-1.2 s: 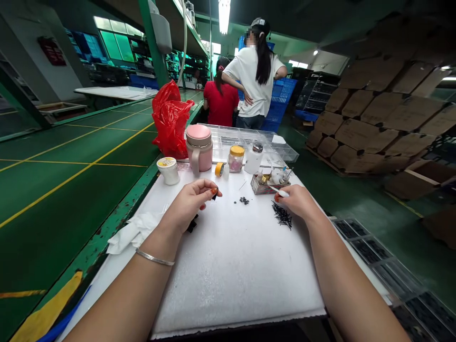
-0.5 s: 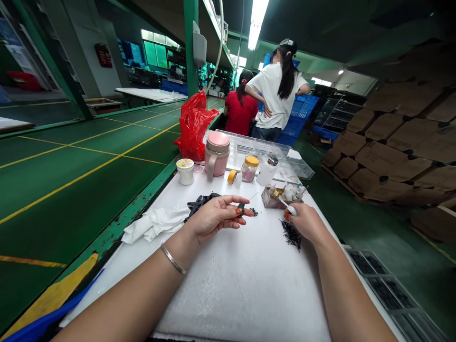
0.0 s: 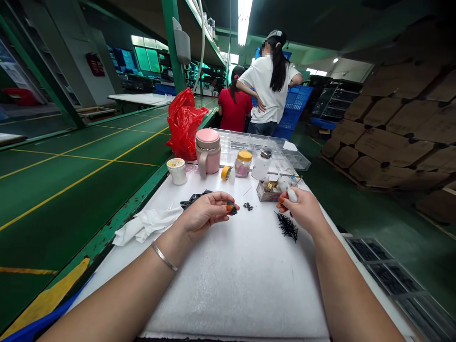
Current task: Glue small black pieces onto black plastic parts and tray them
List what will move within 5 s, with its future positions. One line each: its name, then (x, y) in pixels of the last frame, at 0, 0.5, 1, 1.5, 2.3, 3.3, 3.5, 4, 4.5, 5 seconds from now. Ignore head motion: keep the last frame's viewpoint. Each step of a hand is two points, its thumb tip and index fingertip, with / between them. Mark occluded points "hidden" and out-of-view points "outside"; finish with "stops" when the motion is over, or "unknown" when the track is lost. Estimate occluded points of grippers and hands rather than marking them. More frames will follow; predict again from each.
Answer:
white glue bottle: (291, 195) (267, 208) (267, 213) (270, 216) (269, 208) (272, 198) (276, 199) (282, 201) stops
black plastic part: (232, 210) (235, 203) (242, 213) (240, 210) (245, 215) (242, 209) stops
left hand: (237, 208)/(234, 202) (235, 204)/(236, 199) (244, 211)/(245, 211) (243, 209)/(244, 214) (247, 214)/(244, 219) (242, 210)/(241, 210) stops
right hand: (282, 200)/(280, 201) (246, 211)/(251, 214) (244, 214)/(245, 217) (254, 212)/(250, 215) (249, 214)/(255, 209) (269, 196)/(263, 187) (270, 198)/(276, 194) (274, 200)/(275, 199) stops

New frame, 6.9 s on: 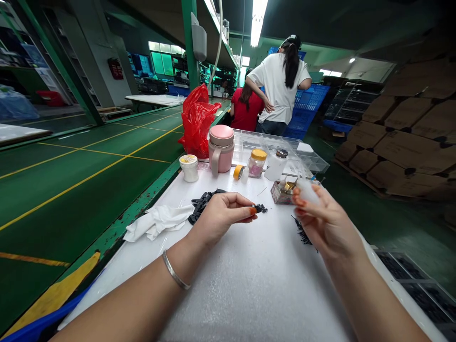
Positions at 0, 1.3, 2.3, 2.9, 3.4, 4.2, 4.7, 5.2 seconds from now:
white glue bottle: (306, 192) (282, 214) (307, 204) (302, 206) (297, 218) (294, 224) stops
black plastic part: (257, 208) (263, 210) (283, 203) (279, 205) (269, 221) (266, 226) stops
left hand: (259, 210)/(256, 209) (264, 211)/(264, 215) (250, 199)/(253, 198) (256, 207)/(257, 208) (263, 209)/(256, 206) (263, 214)/(260, 212) (262, 215)/(259, 211) (261, 210)/(261, 211)
right hand: (297, 201)/(305, 189) (261, 214)/(261, 220) (286, 202)/(287, 210) (281, 203)/(282, 213) (274, 220)/(279, 236) (270, 226)/(277, 242) stops

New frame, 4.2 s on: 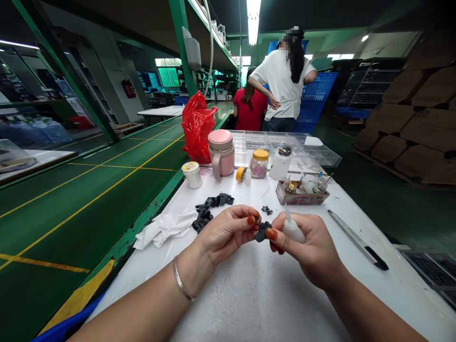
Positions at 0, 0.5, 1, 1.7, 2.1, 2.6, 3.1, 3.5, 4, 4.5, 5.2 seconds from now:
black plastic part: (262, 232) (264, 231) (264, 232) (261, 233) (261, 232) (261, 232) (260, 231) (259, 230) (260, 225) (260, 222) (262, 222)

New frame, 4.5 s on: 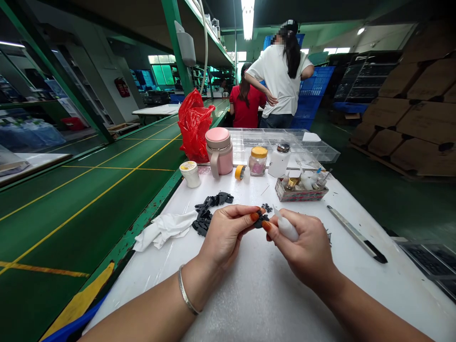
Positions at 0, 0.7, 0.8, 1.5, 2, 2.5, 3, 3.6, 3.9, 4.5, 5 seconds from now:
white glue bottle: (286, 227) (287, 228) (287, 228) (287, 228) (288, 222) (287, 224) (286, 222) (290, 213) (283, 212) stops
left hand: (261, 214)/(260, 210) (264, 216)/(263, 210) (264, 216)/(263, 210) (264, 218)/(263, 211) (262, 214)/(260, 199) (260, 214)/(256, 200) (260, 215)/(261, 204) (257, 209)/(259, 202) (261, 215)/(261, 208) (259, 216)/(264, 215) (256, 216)/(263, 222)
right hand: (267, 223)/(272, 240) (269, 224)/(274, 240) (268, 223)/(273, 239) (269, 224)/(272, 241) (265, 219)/(268, 232) (266, 223)/(262, 227) (265, 221)/(264, 226) (268, 218)/(269, 225) (269, 223)/(272, 228) (268, 226)/(273, 231) (269, 226)/(273, 233)

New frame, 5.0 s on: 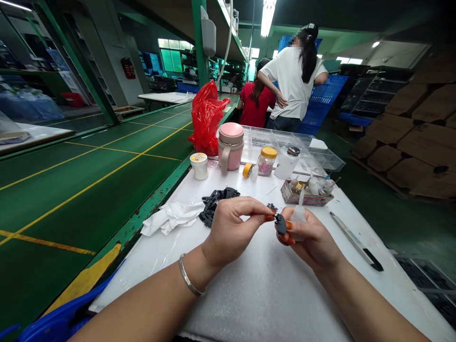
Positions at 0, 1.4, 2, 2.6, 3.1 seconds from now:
white glue bottle: (298, 214) (300, 222) (367, 188) (344, 181) (364, 191)
black plastic part: (280, 224) (275, 211) (273, 210) (276, 220) (277, 223)
thin metal pick tool: hidden hidden (337, 181) (330, 181) (304, 201)
left hand: (271, 213)/(279, 219) (279, 219)/(273, 205) (276, 216)/(270, 202) (281, 224)/(275, 206) (280, 228)/(276, 207)
right hand: (282, 224)/(285, 230) (276, 218)/(277, 228) (344, 181)/(348, 177) (334, 181)/(337, 181) (328, 185)/(332, 188)

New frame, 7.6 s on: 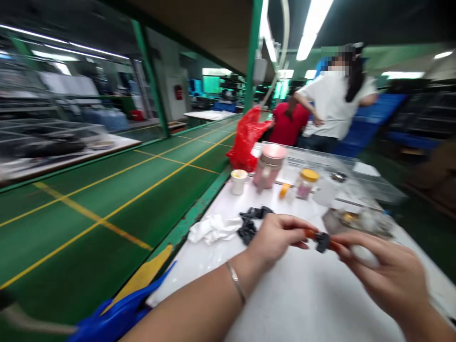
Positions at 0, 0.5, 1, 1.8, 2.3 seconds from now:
white glue bottle: (363, 255) (365, 254) (361, 253) (359, 253) (366, 244)
black plastic part: (322, 242) (327, 239) (324, 239) (323, 235) (322, 230)
left hand: (323, 237)/(325, 234) (324, 233)/(322, 229) (322, 232)/(321, 231) (330, 244)/(322, 224) (328, 237)/(319, 224)
right hand: (337, 251)/(337, 247) (343, 245)/(337, 245) (338, 244)/(333, 245) (334, 241)/(331, 244) (336, 234)/(331, 229)

